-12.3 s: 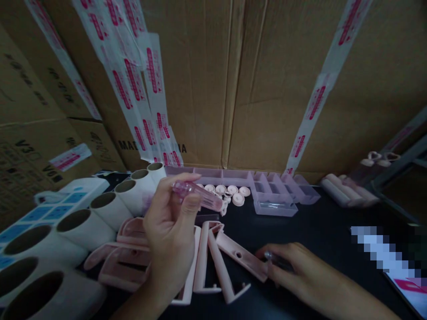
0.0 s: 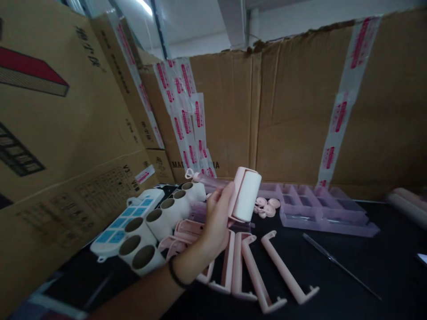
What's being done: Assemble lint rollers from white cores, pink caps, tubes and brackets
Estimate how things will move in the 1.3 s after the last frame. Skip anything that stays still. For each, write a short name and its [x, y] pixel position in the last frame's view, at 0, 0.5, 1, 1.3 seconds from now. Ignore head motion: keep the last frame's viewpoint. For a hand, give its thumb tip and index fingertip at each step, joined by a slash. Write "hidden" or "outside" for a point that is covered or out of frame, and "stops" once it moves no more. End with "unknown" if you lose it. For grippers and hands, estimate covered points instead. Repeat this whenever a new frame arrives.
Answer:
assembled pink lint roller with heart-topped handle: [239, 193] [244, 208] [259, 250] [287, 252]
left hand: [236, 183]/[234, 189] [236, 196]/[236, 199] [265, 246]/[265, 245] [275, 243]/[279, 250]

